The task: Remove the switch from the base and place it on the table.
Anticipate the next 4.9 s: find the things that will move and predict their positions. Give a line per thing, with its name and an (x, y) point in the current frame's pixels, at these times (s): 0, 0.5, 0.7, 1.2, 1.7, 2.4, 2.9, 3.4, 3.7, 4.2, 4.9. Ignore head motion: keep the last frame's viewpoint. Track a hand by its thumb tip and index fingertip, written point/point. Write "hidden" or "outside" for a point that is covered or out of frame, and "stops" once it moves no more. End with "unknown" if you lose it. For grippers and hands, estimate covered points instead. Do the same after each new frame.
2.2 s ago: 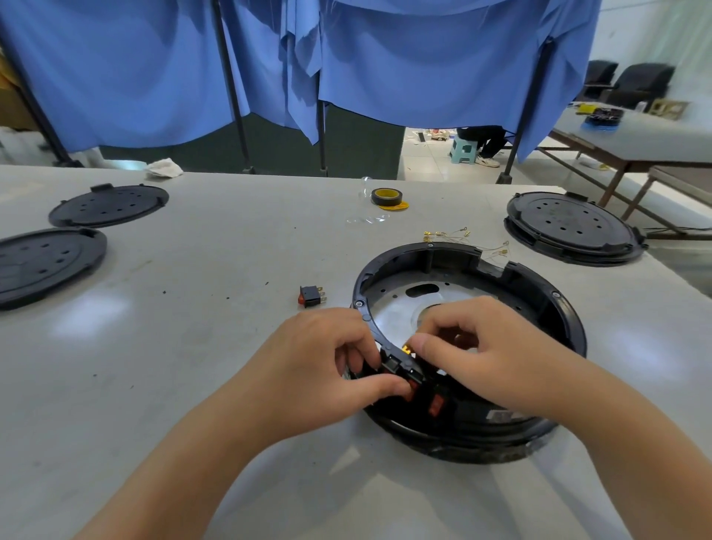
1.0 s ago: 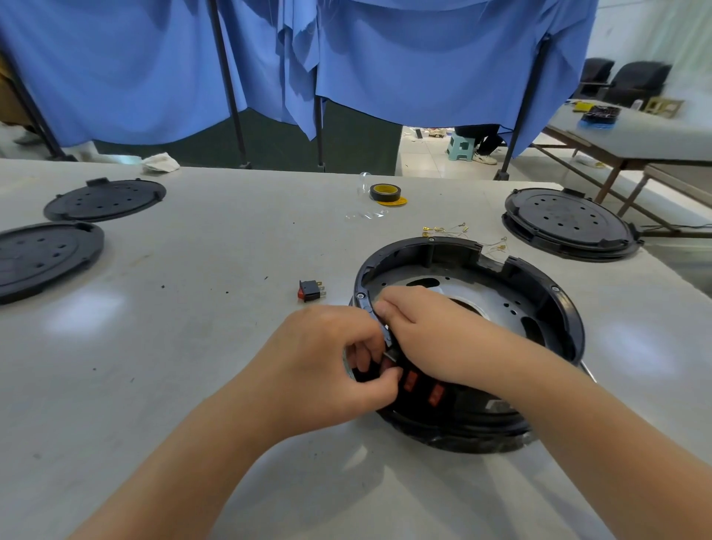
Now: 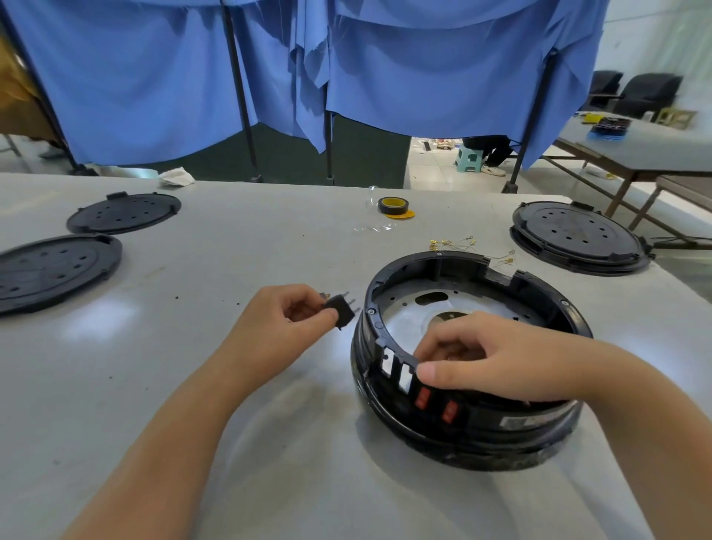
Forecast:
black and red rocker switch: (338, 311) (315, 315) stops
black and red rocker switch: (424, 396) (424, 396) (424, 396) (410, 374) (408, 374) (404, 370) (401, 368) (396, 365) (348, 307) (285, 300) (294, 304)
left hand: (337, 312)/(334, 322) (312, 309)/(310, 311) (312, 300)/(300, 287) (412, 373)/(386, 371) (420, 384)/(389, 379) (412, 378)/(384, 377) (408, 378)/(382, 375) (393, 376)/(369, 377) (347, 309)/(337, 316) (271, 293)/(273, 314) (347, 290)/(339, 289)
right hand: (407, 370)/(409, 379) (447, 388)/(420, 374) (434, 376)/(416, 367) (420, 343)/(428, 353) (425, 316)/(420, 348) (393, 308)/(421, 346) (389, 313)/(410, 342) (393, 306)/(417, 338) (398, 298)/(408, 334) (433, 352)/(431, 378) (429, 353)/(449, 367)

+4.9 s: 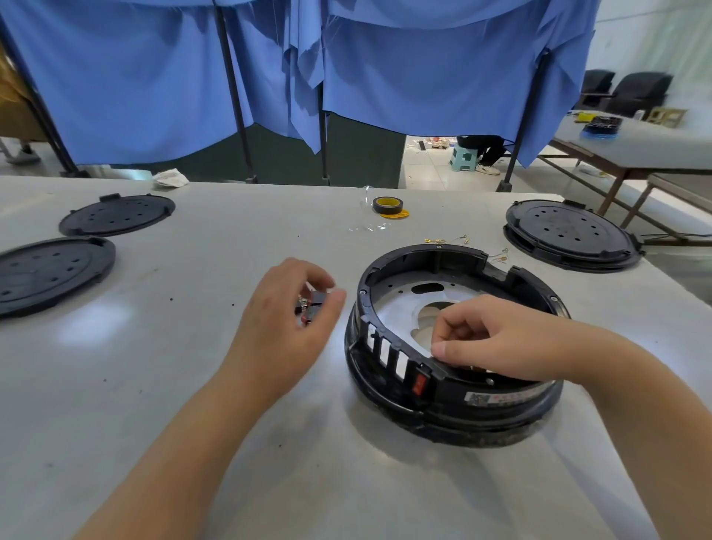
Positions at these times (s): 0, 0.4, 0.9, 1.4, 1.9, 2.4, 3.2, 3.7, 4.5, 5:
round black base with metal plate: (457, 343) (460, 342) (460, 342) (463, 343) (463, 342) (464, 342) (463, 342) (462, 342) (462, 341) (473, 344)
black and red rocker switch: (419, 383) (421, 379) (421, 380) (421, 377) (416, 377) (416, 376) (363, 344) (285, 301) (290, 302) (299, 309)
left hand: (341, 289)/(333, 289) (435, 382)/(390, 376) (437, 386)/(388, 385) (436, 383)/(388, 385) (433, 381)/(387, 385) (434, 383)/(388, 386) (371, 341)/(367, 354) (286, 293)/(278, 287) (308, 288)/(298, 276) (459, 409)/(429, 293)
right hand: (422, 350)/(443, 364) (420, 348)/(442, 365) (416, 350)/(443, 365) (415, 344)/(448, 359) (393, 314)/(437, 350) (392, 323)/(424, 349) (404, 306)/(416, 345) (402, 307)/(422, 344) (412, 310)/(432, 345) (493, 367)/(519, 388)

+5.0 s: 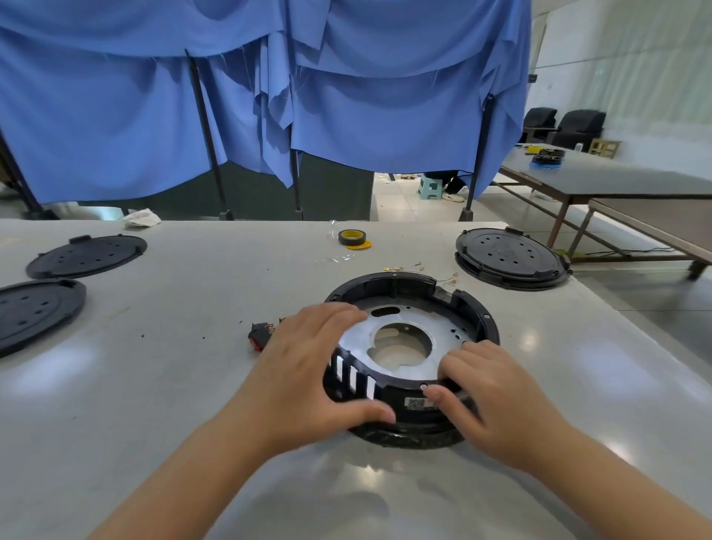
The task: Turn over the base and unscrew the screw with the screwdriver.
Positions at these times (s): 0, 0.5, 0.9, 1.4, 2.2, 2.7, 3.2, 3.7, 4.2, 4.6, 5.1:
round black base with metal plate: (409, 357) (388, 339) (404, 298) (369, 303) (393, 325) (394, 355) (387, 358) (384, 357) (390, 355) (405, 358) (413, 356)
green and yellow screwdriver: hidden hidden (512, 375) (512, 375) (512, 375) (512, 375) (512, 375) (497, 357) (465, 285) (363, 270) (347, 277)
left hand: (396, 413)/(372, 317) (350, 376)/(364, 307) (323, 298)/(348, 248) (271, 268)/(274, 246) (300, 310)/(301, 291) (301, 330)/(303, 350) (290, 333)/(282, 360) (286, 333)/(278, 357) (289, 328)/(289, 316) (309, 331)/(300, 316) (311, 336)/(322, 305)
right hand: (425, 376)/(453, 393) (394, 313)/(420, 333) (428, 227)/(420, 265) (452, 282)/(486, 223) (480, 321)/(473, 328) (482, 321)/(498, 352) (491, 332)/(490, 328) (476, 331)/(480, 328) (458, 252)/(469, 270) (389, 231)/(390, 238) (376, 253)/(374, 247)

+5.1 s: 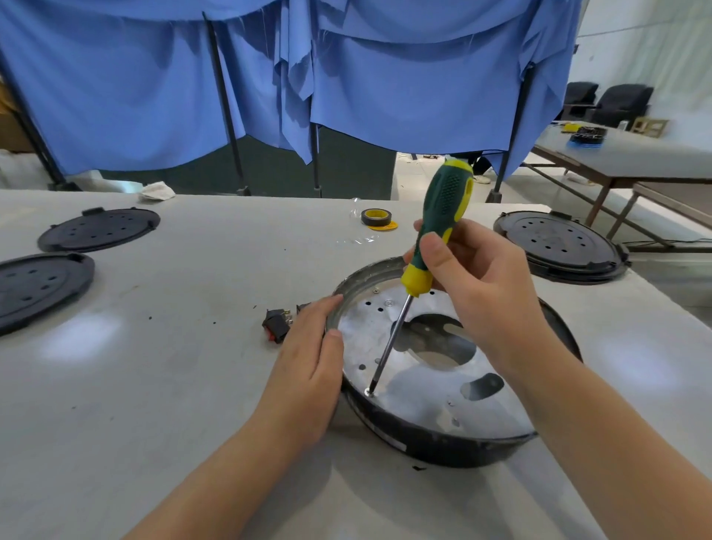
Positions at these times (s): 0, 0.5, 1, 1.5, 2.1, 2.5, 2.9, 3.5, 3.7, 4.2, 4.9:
green and yellow screwdriver: (419, 274) (370, 263) (373, 266) (392, 254) (370, 251) (368, 255) (370, 256) (362, 257) (360, 258) (365, 258) (376, 261)
left hand: (334, 330)/(346, 293) (335, 329)/(347, 291) (334, 328)/(353, 283) (391, 326)/(410, 317) (377, 302)/(404, 316) (377, 311)/(396, 315) (381, 313)/(398, 313) (390, 325)/(399, 314) (379, 317)/(398, 307) (384, 329)/(388, 316) (384, 327)/(394, 313)
right hand: (419, 234)/(417, 227) (344, 259)/(393, 238) (372, 267)/(360, 233) (374, 257)/(365, 229) (358, 254)/(364, 232) (376, 249)/(356, 224) (371, 258)/(368, 233) (380, 258)/(364, 229) (378, 257)/(353, 232) (378, 262)/(359, 240) (388, 260)/(355, 244)

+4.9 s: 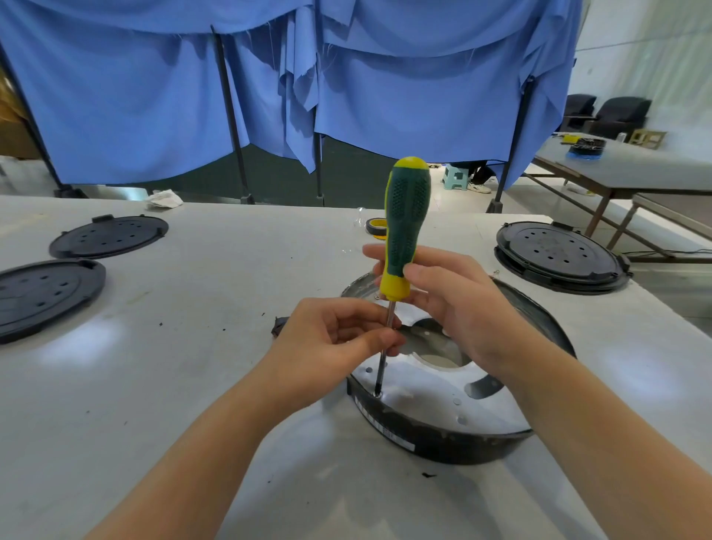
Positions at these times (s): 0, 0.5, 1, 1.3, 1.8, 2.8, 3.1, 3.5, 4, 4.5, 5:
green and yellow screwdriver: (396, 274) (384, 273) (395, 275) (395, 277) (397, 277) (409, 281) stops
left hand: (394, 336)/(405, 322) (404, 338)/(411, 321) (408, 351)/(397, 338) (417, 343)/(403, 327) (392, 337)/(419, 330) (416, 350)/(397, 338) (395, 337)/(419, 338) (409, 349)/(401, 337) (395, 352)/(408, 339) (389, 349)/(412, 345) (393, 349)/(414, 342)
right hand: (399, 270)/(368, 255) (377, 293)/(376, 265) (383, 298)/(393, 260) (378, 305)/(390, 260) (398, 296)/(382, 259) (375, 314)/(384, 267) (387, 308)/(388, 256) (376, 313)/(377, 271) (377, 315)/(379, 275) (381, 314)/(387, 271) (378, 315)/(382, 276)

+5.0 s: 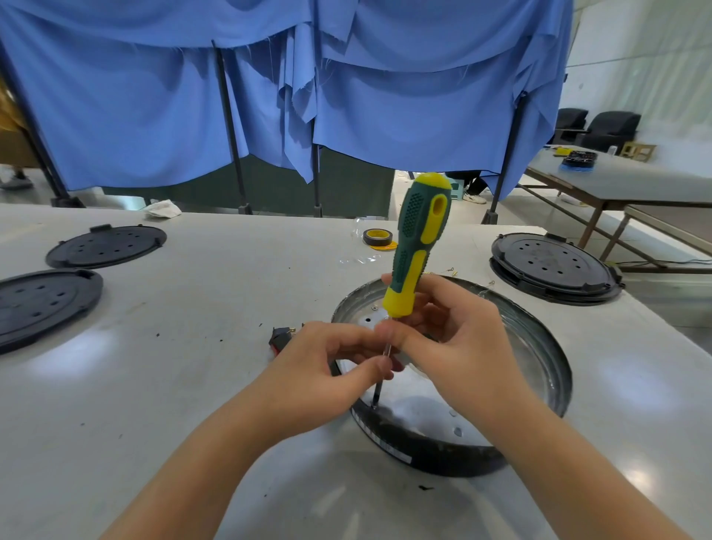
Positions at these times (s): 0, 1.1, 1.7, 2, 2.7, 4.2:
green and yellow screwdriver: (402, 292) (397, 291) (399, 290) (404, 292) (475, 262) (446, 284)
long silver screw: (375, 405) (375, 405) (375, 405) (375, 405) (375, 405) (368, 363)
left hand: (390, 360)/(410, 354) (395, 368)/(405, 357) (389, 369)/(404, 365) (404, 375)/(394, 362) (369, 352)/(391, 353) (359, 343)/(358, 346)
right hand: (374, 327)/(379, 289) (373, 331)/(377, 297) (374, 331)/(376, 292) (377, 325)/(375, 277) (430, 276)/(442, 248) (415, 295)/(421, 295)

